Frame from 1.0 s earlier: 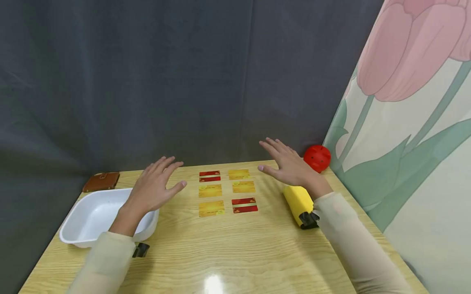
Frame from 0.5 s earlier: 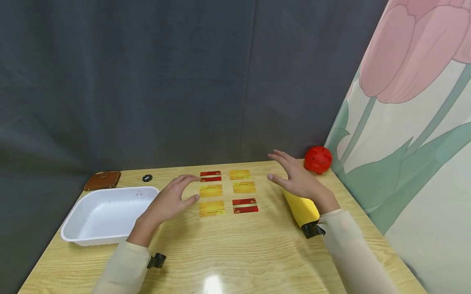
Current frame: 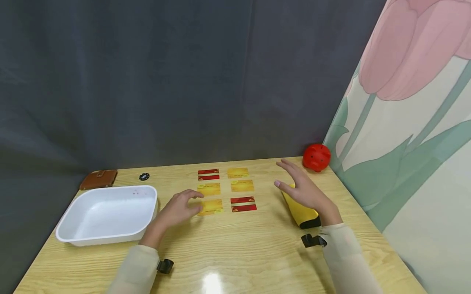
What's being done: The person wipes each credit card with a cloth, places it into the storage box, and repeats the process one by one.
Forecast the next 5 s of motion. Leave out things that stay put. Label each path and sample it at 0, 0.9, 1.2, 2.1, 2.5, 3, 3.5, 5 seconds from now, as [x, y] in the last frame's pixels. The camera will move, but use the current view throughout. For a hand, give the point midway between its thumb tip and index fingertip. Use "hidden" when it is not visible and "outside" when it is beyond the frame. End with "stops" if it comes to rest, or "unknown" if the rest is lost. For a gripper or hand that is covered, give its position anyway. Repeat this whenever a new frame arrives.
yellow cloth: [302, 208] [302, 208] [299, 204] [299, 203] [298, 203] [299, 204] [299, 201] [229, 191]
gold credit card: [210, 207] [210, 207] [210, 207] [210, 206] [211, 206] [211, 205] [211, 206] [211, 185]
left hand: [208, 201] [208, 206] [208, 206] [207, 207] [208, 206] [207, 204] [208, 204] [215, 183]
right hand: [281, 173] [297, 187] [297, 191] [297, 200] [297, 200] [298, 199] [299, 194] [229, 190]

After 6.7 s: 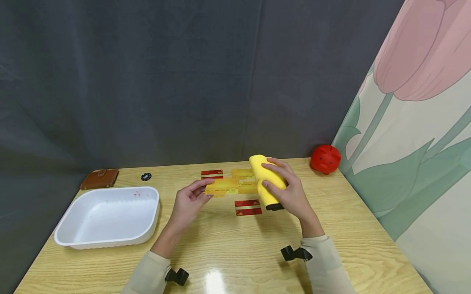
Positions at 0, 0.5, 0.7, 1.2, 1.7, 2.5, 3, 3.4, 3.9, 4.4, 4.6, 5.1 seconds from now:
yellow cloth: [267, 182] [266, 184] [266, 184] [266, 184] [260, 186] [234, 199] [248, 191] [266, 182] [274, 180] stops
gold credit card: [222, 186] [220, 186] [219, 184] [221, 185] [220, 186] [214, 189] [223, 188] [216, 180] [165, 184] [135, 198] [135, 202] [137, 212]
left hand: [218, 188] [215, 187] [214, 189] [213, 184] [215, 187] [218, 187] [220, 188] [208, 181] [158, 184] [130, 195] [130, 199] [133, 205]
right hand: [268, 175] [267, 176] [267, 176] [267, 177] [261, 179] [233, 194] [248, 184] [267, 175] [275, 172] stops

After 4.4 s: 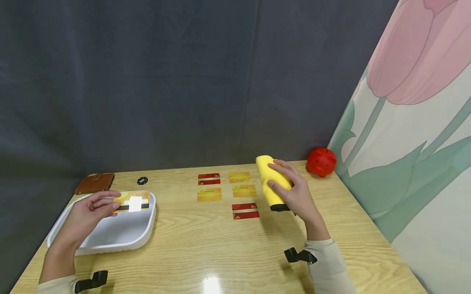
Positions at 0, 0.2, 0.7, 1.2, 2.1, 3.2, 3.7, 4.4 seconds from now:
gold credit card: [132, 202] [132, 206] [133, 216] [134, 217] [135, 215] [135, 215] [136, 221] [136, 221]
left hand: [126, 199] [126, 203] [128, 209] [131, 212] [129, 210] [131, 212] [130, 214] [164, 197]

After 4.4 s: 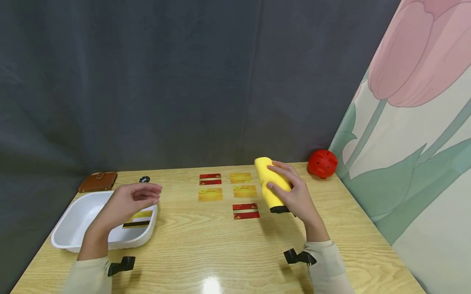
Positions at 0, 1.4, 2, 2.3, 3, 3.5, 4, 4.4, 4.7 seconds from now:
yellow cloth: [272, 185] [275, 184] [274, 184] [274, 184] [273, 184] [266, 186] [245, 196] [238, 201] [237, 200]
red credit card: [246, 212] [246, 212] [246, 210] [246, 210] [238, 197] [227, 190] [222, 188] [217, 189] [217, 188]
left hand: [166, 196] [245, 210] [244, 212] [244, 210] [235, 196] [222, 191] stops
right hand: [273, 176] [276, 175] [275, 176] [276, 175] [274, 176] [268, 178] [244, 189] [236, 194] [235, 195]

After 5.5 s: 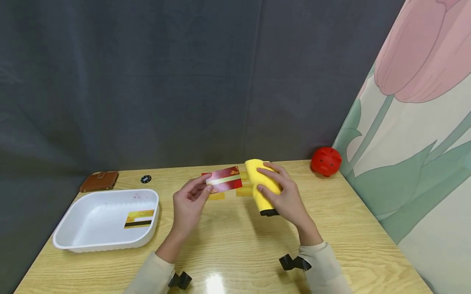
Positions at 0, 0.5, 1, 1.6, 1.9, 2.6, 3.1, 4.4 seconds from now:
yellow cloth: [263, 187] [269, 184] [269, 185] [268, 184] [268, 184] [257, 192] [238, 201] [278, 180]
red credit card: [224, 180] [224, 180] [222, 183] [221, 184] [221, 182] [225, 184] [217, 188] [203, 179]
left hand: [217, 181] [219, 184] [216, 185] [215, 184] [213, 181] [218, 185] [220, 186] [195, 178]
right hand: [263, 179] [270, 177] [270, 176] [270, 176] [269, 177] [257, 183] [236, 194] [280, 170]

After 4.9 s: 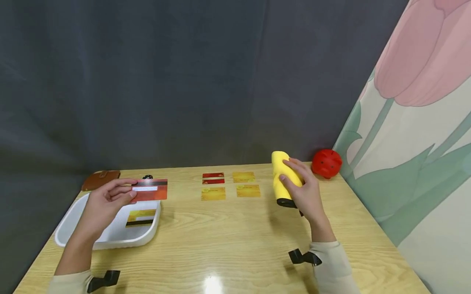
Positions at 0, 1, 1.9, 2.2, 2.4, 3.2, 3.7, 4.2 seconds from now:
red credit card: [149, 190] [142, 213] [142, 213] [142, 212] [142, 212] [142, 214] [141, 219] [141, 219]
left hand: [142, 188] [140, 209] [142, 207] [140, 205] [138, 207] [135, 210] [136, 211] [160, 197]

